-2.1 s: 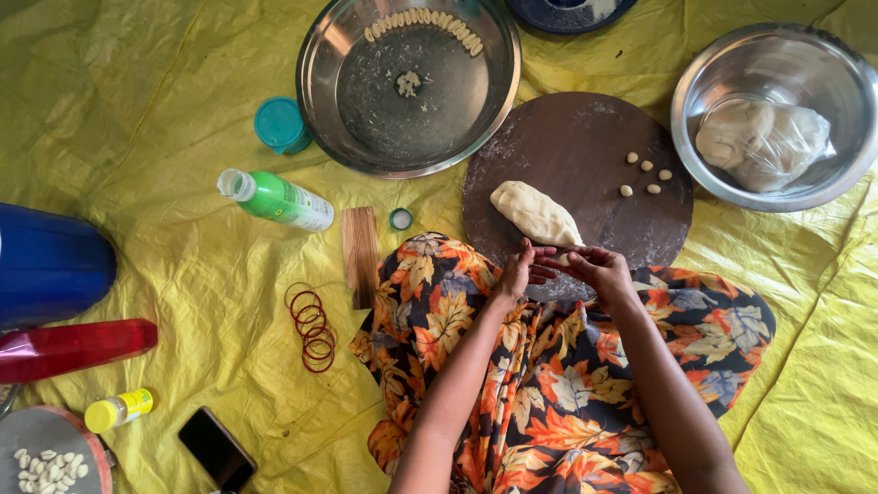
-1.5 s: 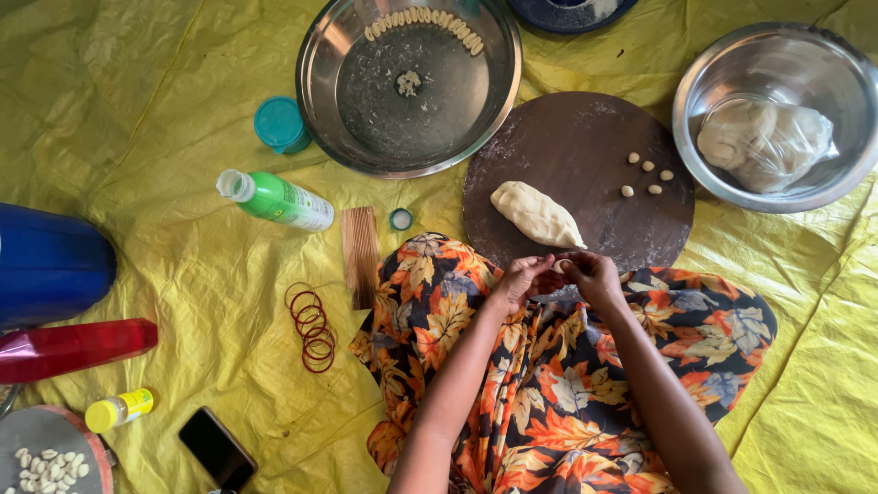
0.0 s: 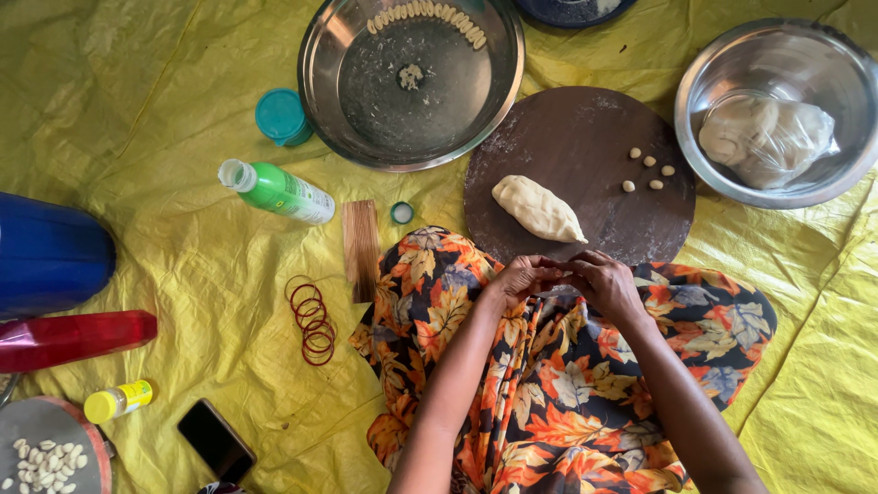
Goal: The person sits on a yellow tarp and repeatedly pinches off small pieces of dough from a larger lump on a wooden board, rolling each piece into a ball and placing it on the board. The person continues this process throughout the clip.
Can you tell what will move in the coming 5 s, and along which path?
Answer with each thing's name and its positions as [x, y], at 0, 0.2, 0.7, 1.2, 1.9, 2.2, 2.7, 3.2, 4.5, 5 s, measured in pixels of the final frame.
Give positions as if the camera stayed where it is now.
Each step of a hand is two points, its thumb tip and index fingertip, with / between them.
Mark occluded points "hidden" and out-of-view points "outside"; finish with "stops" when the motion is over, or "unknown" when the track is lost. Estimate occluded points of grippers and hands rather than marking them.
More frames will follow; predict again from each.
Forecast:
left hand: [557, 273]/[559, 266] [555, 270]/[556, 264] [532, 244]/[539, 243] [537, 255]/[552, 237] [505, 227]/[542, 217] [521, 234]/[564, 222] [489, 226]/[527, 204] [492, 228]/[525, 203] [549, 232]/[567, 202] [561, 219]/[567, 212]
right hand: [564, 277]/[560, 261] [567, 278]/[566, 269] [585, 242]/[617, 202] [553, 249]/[559, 217] [526, 247]/[547, 208] [500, 263]/[512, 222] [534, 278]/[515, 266] [669, 197]/[666, 189] [575, 239]/[575, 209] [575, 246]/[583, 244]

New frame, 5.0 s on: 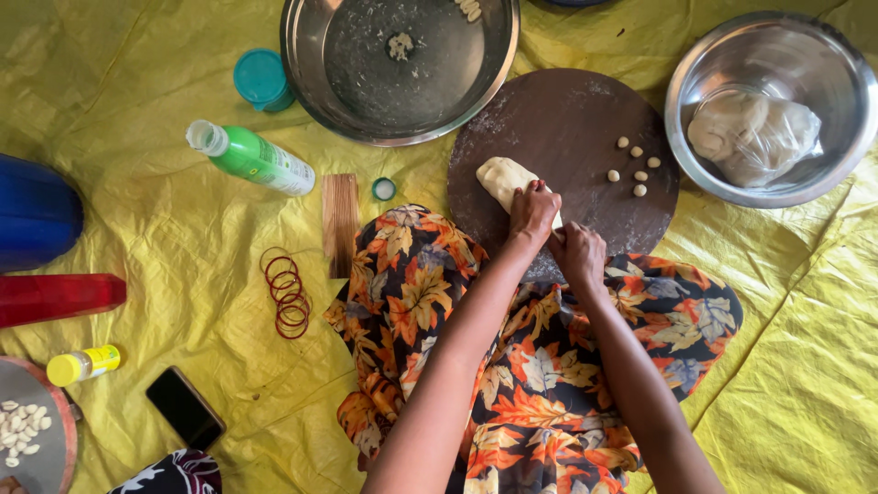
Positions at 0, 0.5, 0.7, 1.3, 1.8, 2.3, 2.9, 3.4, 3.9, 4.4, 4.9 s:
left hand: [541, 208]/[548, 202] [541, 211]/[546, 184] [574, 206]/[574, 198] [585, 182]/[605, 168] [617, 187]/[628, 147] [670, 284]/[684, 206] [652, 311]/[671, 243] [644, 287]/[658, 218] [606, 221]/[614, 183] [629, 220]/[643, 171] [624, 204]/[635, 152]
right hand: [553, 236]/[562, 235] [597, 236]/[592, 225] [557, 246]/[557, 235] [569, 244]/[595, 206] [606, 222]/[578, 202] [655, 208]/[596, 178] [643, 222]/[590, 184] [675, 219]/[630, 172] [649, 201]/[583, 184] [643, 210]/[580, 199] [614, 219]/[564, 205]

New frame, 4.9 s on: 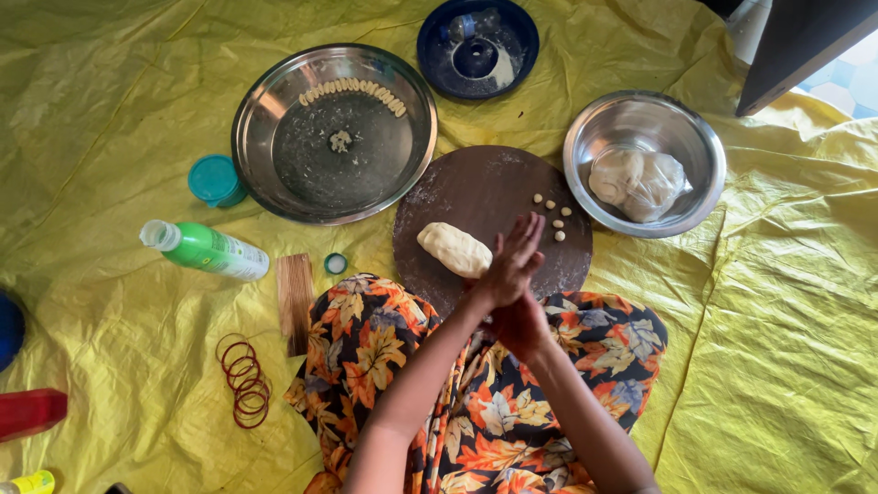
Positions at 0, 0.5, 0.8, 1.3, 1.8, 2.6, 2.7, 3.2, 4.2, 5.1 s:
small dough ball: hidden hidden [511, 294] [529, 278] [527, 274] [524, 280] [522, 281] [523, 282] hidden hidden
left hand: [539, 256]/[539, 216] [546, 272]/[539, 228] [513, 254]/[495, 227] [529, 277]/[524, 267] [526, 271]/[523, 263] [525, 281]/[519, 274] [524, 281]/[519, 274] [524, 281]/[521, 276] [514, 279]/[513, 277] [517, 286]/[507, 280]
right hand: [536, 271]/[496, 268] [538, 279]/[503, 269] [516, 292]/[505, 278] [534, 280]/[530, 267] [538, 280]/[532, 272] [525, 282]/[522, 275] [526, 283]/[522, 275] [525, 284]/[522, 277] [519, 288]/[522, 278] [511, 296]/[510, 276]

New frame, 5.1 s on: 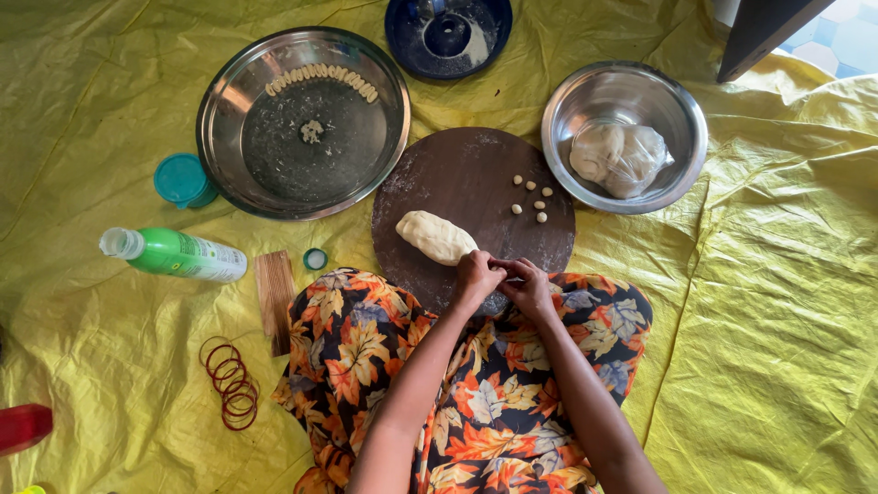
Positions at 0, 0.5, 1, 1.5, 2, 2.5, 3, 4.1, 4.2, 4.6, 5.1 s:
left hand: [504, 270]/[494, 264] [506, 263]/[502, 262] [505, 262]/[502, 264] [518, 258]/[513, 258] [506, 259]/[506, 254] [509, 261]/[507, 256] [509, 259]/[509, 257] [512, 270]/[507, 262] [514, 273]/[510, 263] [504, 265]/[503, 272] [515, 272]/[507, 262]
right hand: [498, 282]/[496, 262] [511, 270]/[510, 263] [517, 261]/[510, 256] [523, 262]/[522, 258] [508, 273]/[512, 252] [510, 271]/[510, 256] [516, 265]/[513, 258] [518, 261]/[512, 274] [521, 257]/[510, 271] [505, 271]/[503, 258] [521, 258]/[509, 273]

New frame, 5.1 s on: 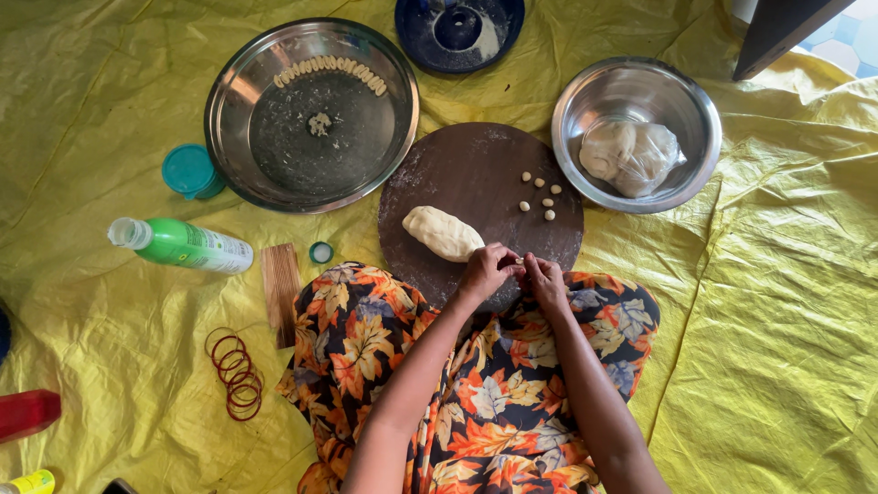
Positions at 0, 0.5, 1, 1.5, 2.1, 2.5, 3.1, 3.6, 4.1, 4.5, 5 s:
small dough ball: [520, 261] [518, 265] [514, 271] [511, 277] hidden hidden [556, 220] stops
left hand: [522, 269]/[514, 259] [513, 261]/[502, 264] [513, 269]/[504, 265] [496, 257]/[496, 255] [471, 249]/[467, 254] [474, 251]/[467, 250] [475, 257]/[468, 254] [468, 247]/[469, 249] [473, 241]/[475, 244] [472, 245]/[474, 244] [467, 260]/[472, 249]
right hand: [528, 255]/[515, 270] [510, 269]/[512, 254] [510, 271]/[512, 259] [507, 279]/[506, 273] [523, 263]/[525, 256] [579, 232]/[581, 219] [566, 238]/[568, 218] [494, 277]/[495, 255] [484, 267]/[487, 261] [484, 279]/[489, 278] [513, 263]/[508, 257]

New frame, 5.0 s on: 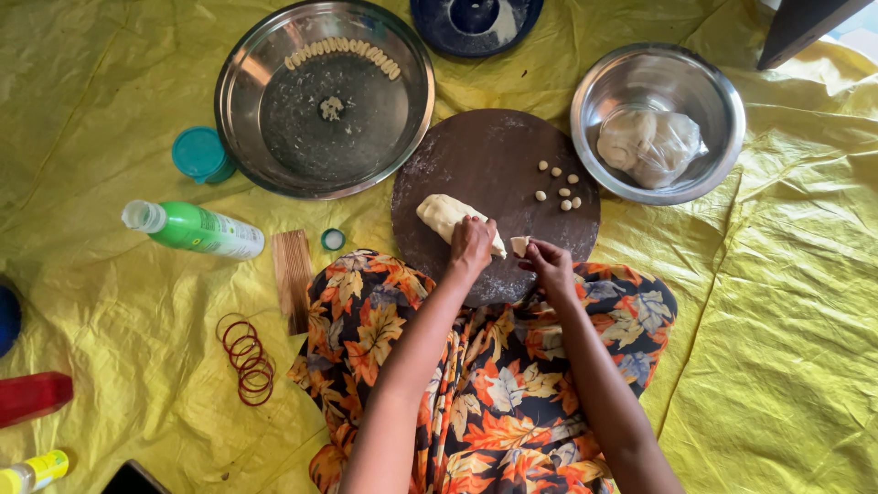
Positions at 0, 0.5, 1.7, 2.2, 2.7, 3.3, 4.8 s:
small dough ball: [520, 246] [531, 253] [538, 248] [539, 248] [537, 246] [541, 239] [528, 243]
left hand: [482, 243]/[487, 232] [481, 237]/[483, 234] [477, 229]/[481, 230] [477, 231]/[481, 231] [478, 226]/[481, 229] [478, 229]/[479, 232] [526, 242]/[532, 235]
right hand: [530, 247]/[524, 240] [531, 251]/[527, 244] [538, 245]/[535, 234] [541, 245]/[536, 237] [541, 246]/[539, 238] [545, 242]/[552, 230] [531, 248]/[532, 243]

